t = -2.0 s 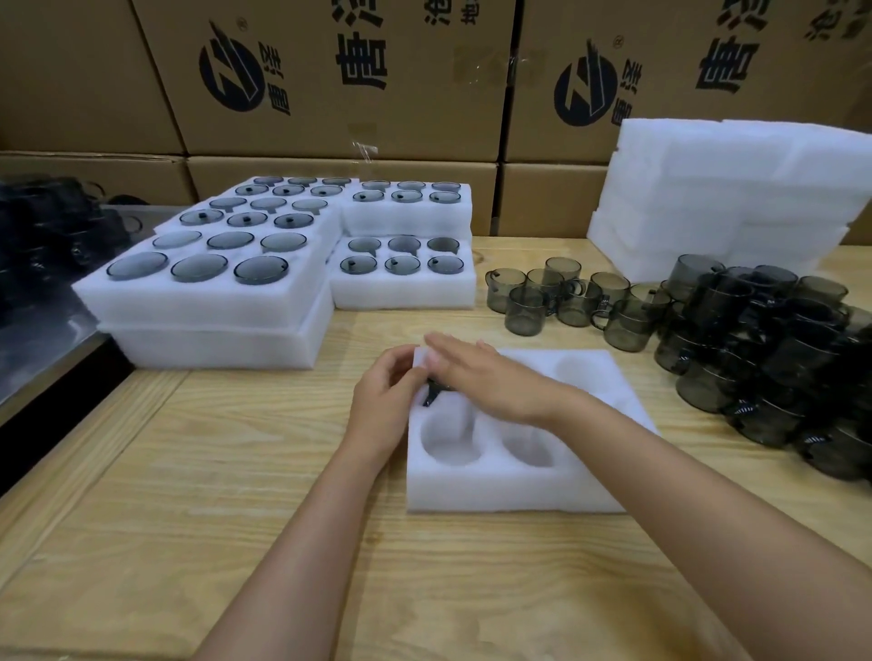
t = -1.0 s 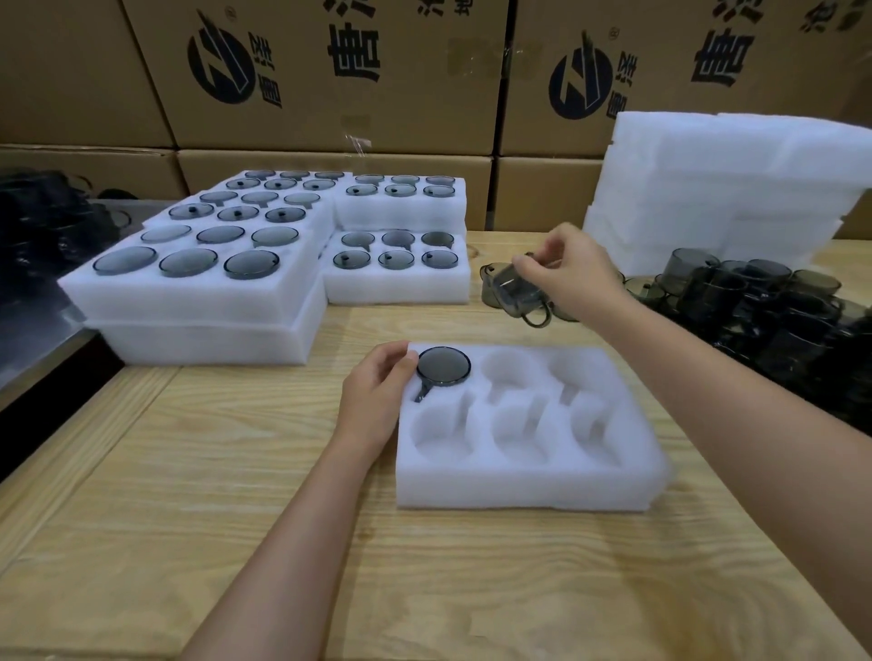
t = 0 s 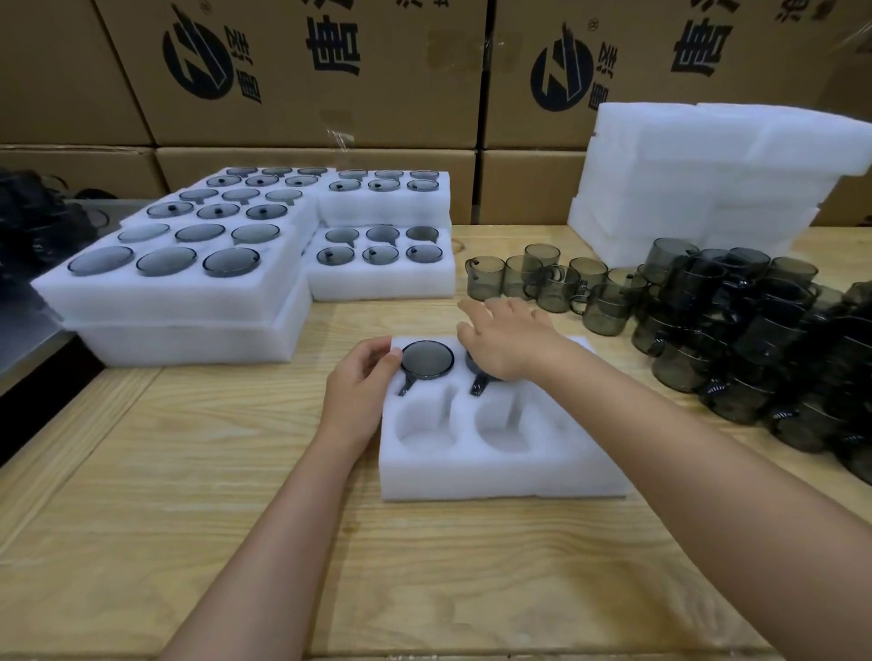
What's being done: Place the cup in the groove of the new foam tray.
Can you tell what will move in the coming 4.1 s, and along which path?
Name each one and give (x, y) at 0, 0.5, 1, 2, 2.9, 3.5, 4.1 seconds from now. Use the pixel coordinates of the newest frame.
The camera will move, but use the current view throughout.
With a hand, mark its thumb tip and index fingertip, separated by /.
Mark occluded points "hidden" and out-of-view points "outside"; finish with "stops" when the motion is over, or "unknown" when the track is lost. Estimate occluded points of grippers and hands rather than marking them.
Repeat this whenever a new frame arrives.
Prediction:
smoky glass cup: (606, 311) (594, 314) (584, 317) (565, 349) stops
left hand: (394, 349)/(400, 339) (393, 349)/(399, 341) (394, 349)/(399, 340) (394, 349)/(398, 341) (418, 304)/(419, 284) (612, 398)/(542, 320) (348, 340)/(359, 331)
right hand: (466, 322)/(470, 304) (535, 275)/(546, 287) (565, 313)/(591, 320) (548, 361)/(536, 313) (538, 288)/(529, 307) (542, 322)/(536, 309) (643, 356)/(659, 348)

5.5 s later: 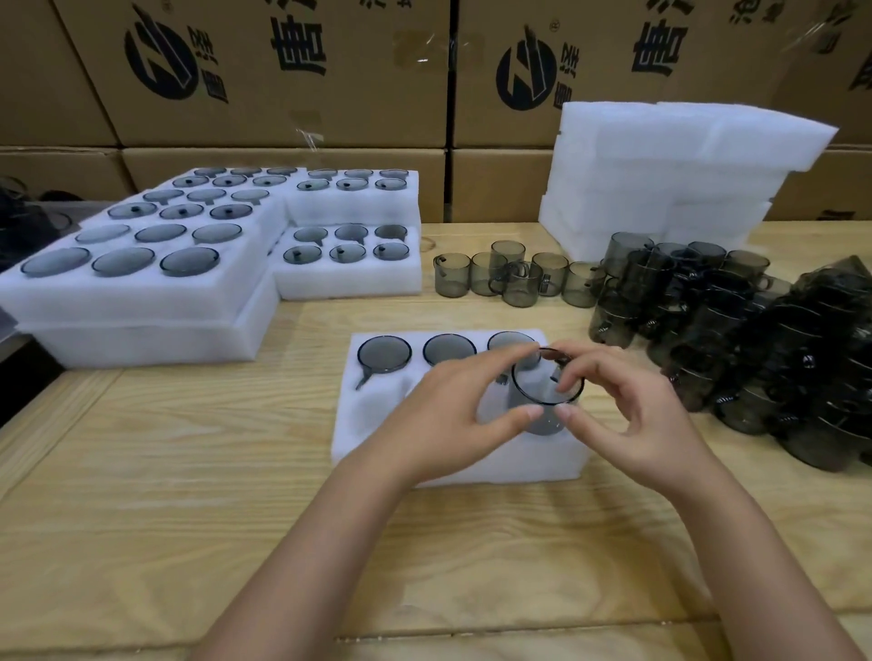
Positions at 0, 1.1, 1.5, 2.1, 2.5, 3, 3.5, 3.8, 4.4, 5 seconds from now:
smoky glass cup: (545, 393) (543, 397) (536, 399) (543, 413) (520, 379) stops
smoky glass cup: hidden hidden hidden (717, 321) (717, 321) (706, 317) (570, 294) (477, 360) (465, 386) (464, 384)
left hand: (540, 407)/(541, 344) (532, 382)/(533, 345) (592, 424)/(516, 326) (585, 445)/(517, 330) (585, 435)/(522, 317) (362, 350)/(340, 318) (387, 375)/(375, 325) (409, 365)/(405, 312) (456, 401)/(458, 341) (466, 387)/(465, 332)
right hand: (552, 410)/(557, 392) (570, 349)/(545, 336) (520, 333)/(517, 314) (534, 345)/(542, 326) (591, 315)/(602, 298) (692, 315)/(713, 292) (585, 305)/(583, 289) (493, 375)/(486, 355) (459, 402)/(452, 342) (480, 323)/(472, 314)

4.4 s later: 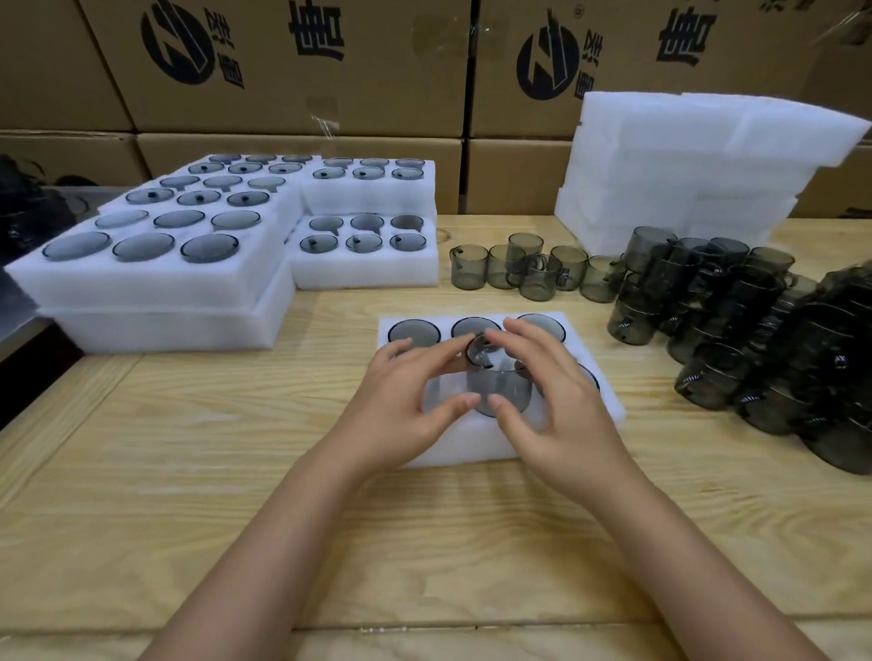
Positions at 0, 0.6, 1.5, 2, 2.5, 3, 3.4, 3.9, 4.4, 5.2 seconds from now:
smoky glass cup: (499, 379) (498, 376) (504, 387) (478, 365) stops
smoky glass cup: hidden hidden (677, 271) (677, 271) (670, 269) (577, 253) (423, 325) (404, 339) (413, 349) (415, 355)
left hand: (480, 394)/(482, 333) (492, 380)/(489, 325) (552, 432)/(488, 311) (529, 400)/(483, 330) (402, 320)/(401, 299) (362, 326)/(368, 312) (440, 364)/(410, 304) (440, 364)/(380, 325) (442, 360)/(412, 325) (404, 335)/(403, 325)
right hand: (483, 395)/(479, 334) (507, 316)/(496, 306) (467, 349)/(453, 306) (513, 283)/(491, 281) (662, 268)/(672, 252) (596, 258)/(584, 244) (440, 346)/(428, 330) (431, 361)/(433, 316) (429, 358)/(441, 320) (439, 348)/(435, 330)

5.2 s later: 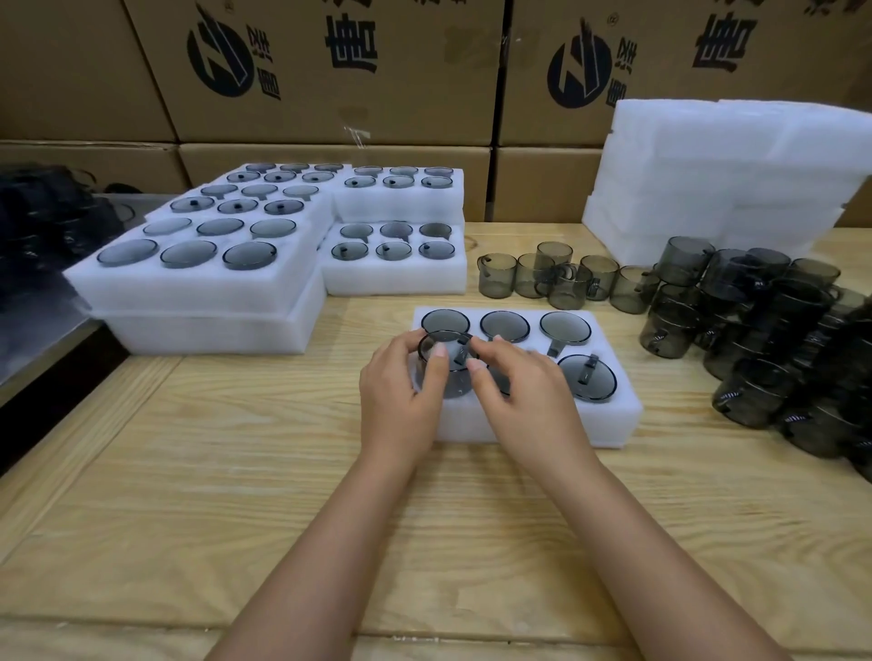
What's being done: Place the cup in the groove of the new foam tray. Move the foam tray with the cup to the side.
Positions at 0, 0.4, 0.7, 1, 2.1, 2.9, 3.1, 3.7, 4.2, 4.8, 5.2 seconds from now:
white foam tray: (518, 377) (518, 377) (518, 377) (518, 377) (493, 348) (405, 205) (406, 215) (390, 219) stops
white foam tray: (687, 129) (687, 129) (687, 129) (687, 129) (687, 129) (687, 129) (687, 129) (687, 129) (687, 129) (683, 130) (678, 103)
smoky glass cup: (444, 324) (444, 324) (444, 324) (444, 324) (425, 293) (367, 176) (367, 187) (353, 194) stops
smoky glass cup: (504, 326) (504, 326) (504, 326) (504, 326) (487, 298) (410, 177) (410, 186) (394, 195) stops
smoky glass cup: (564, 328) (564, 328) (564, 328) (564, 328) (550, 301) (454, 176) (454, 186) (436, 195) stops
smoky glass cup: (586, 377) (586, 377) (586, 377) (586, 377) (565, 351) (457, 196) (459, 205) (437, 214) stops
smoky glass cup: (504, 377) (504, 377) hidden hidden (490, 345) (405, 192) (406, 202) (388, 212) stops
smoky glass cup: (447, 364) (449, 365) (445, 374) (445, 375) (421, 343) (356, 193) (358, 204) (341, 211) stops
left hand: (438, 345)/(434, 334) (419, 282)/(411, 277) (418, 331)/(405, 313) (421, 330)/(406, 307) (358, 320)/(407, 318) (405, 359)/(420, 333) (406, 360)/(423, 336) (409, 360)/(426, 338) (406, 361)/(423, 336) (398, 364)/(420, 345) (397, 365)/(419, 347)
right hand: (472, 358)/(467, 340) (470, 281)/(470, 290) (442, 321)/(453, 298) (444, 326)/(456, 300) (587, 352)/(576, 315) (460, 201)/(467, 187) (464, 213)/(463, 200) (421, 239)/(445, 209) (557, 146)/(591, 119) (655, 135)/(691, 108) (651, 119)/(682, 98)

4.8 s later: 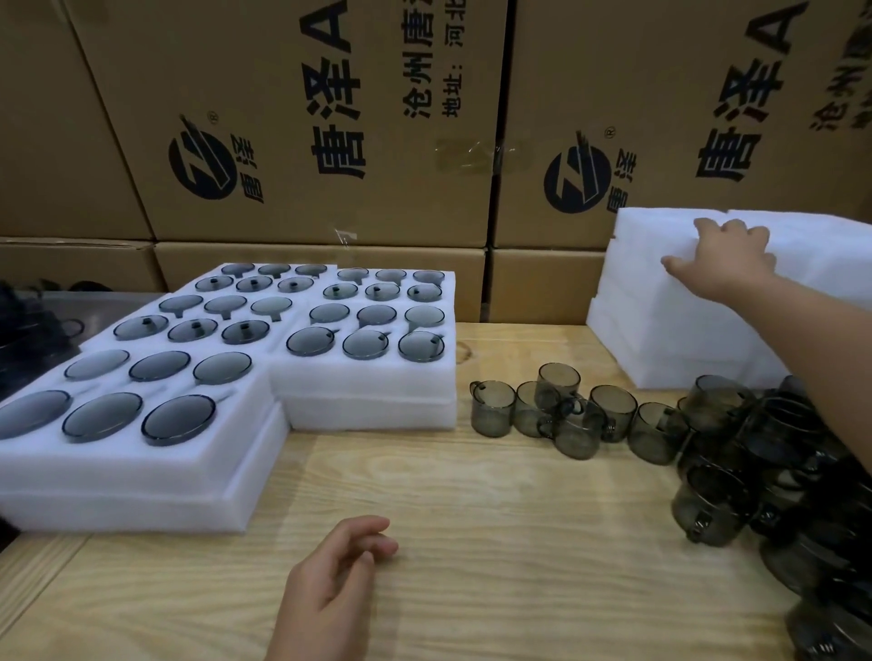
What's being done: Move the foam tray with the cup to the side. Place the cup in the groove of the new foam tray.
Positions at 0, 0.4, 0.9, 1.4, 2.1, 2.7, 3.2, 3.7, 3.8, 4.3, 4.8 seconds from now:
white foam tray: (695, 245) (689, 221) (528, 397) (506, 625) (524, 644) (528, 656) outside stops
smoky glass cup: (710, 504) (710, 504) (710, 504) (710, 504) (702, 514) (638, 468) (411, 567) (427, 572) stops
smoky glass cup: outside outside outside outside outside outside outside outside outside outside (833, 621)
left hand: (361, 557)/(391, 535) (360, 556)/(390, 535) (317, 522)/(337, 505) (402, 606)/(384, 522) (382, 580)/(381, 512) (378, 548)/(384, 515) (356, 559)/(406, 508) (403, 567)/(407, 514) (405, 570)/(408, 510) (420, 587)/(421, 541) (393, 557)/(402, 511)
right hand: (668, 258)/(706, 229) (663, 245)/(697, 223) (654, 593)/(654, 536) outside (721, 530)/(708, 511) (644, 458)/(636, 457) (395, 549)/(404, 569) (401, 570)/(407, 519) (420, 550)/(422, 487) (444, 559)/(449, 488) (838, 632)/(836, 618)

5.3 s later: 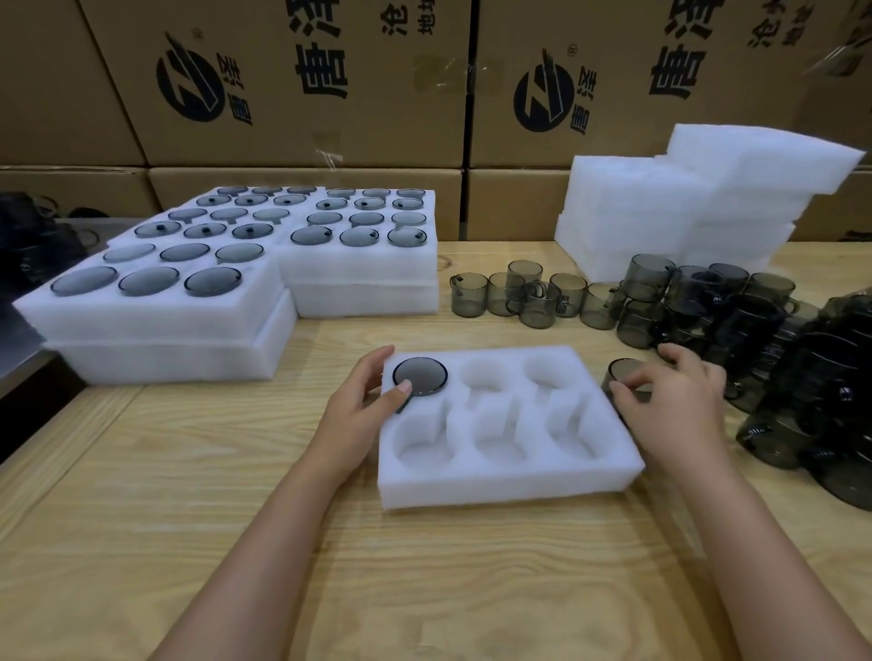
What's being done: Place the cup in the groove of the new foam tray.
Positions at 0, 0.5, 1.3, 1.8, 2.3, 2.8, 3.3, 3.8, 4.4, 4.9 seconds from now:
smoky glass cup: (628, 383) (534, 340) (488, 369) (486, 378) (476, 371) (479, 372) (479, 370) hidden hidden hidden
smoky glass cup: (537, 307) (537, 307) (537, 307) (537, 307) (537, 307) (534, 308) (551, 310) (546, 350) (539, 363) (538, 367)
left hand: (411, 385)/(402, 347) (414, 388)/(403, 348) (411, 377)/(400, 337) (514, 420)/(478, 344) (403, 355)/(392, 333) (394, 358)/(393, 333) (383, 350)/(387, 336) (510, 352)/(529, 311) (522, 365)/(526, 329) (520, 360)/(512, 361)
right hand: (617, 385)/(618, 394) (518, 319)/(541, 293) (462, 364)/(481, 333) (483, 354)/(482, 326) (481, 344)/(487, 329) (532, 312)/(532, 308) (551, 306)/(562, 315) (550, 361)/(558, 347) (545, 347)/(542, 327) (527, 370)/(535, 338)

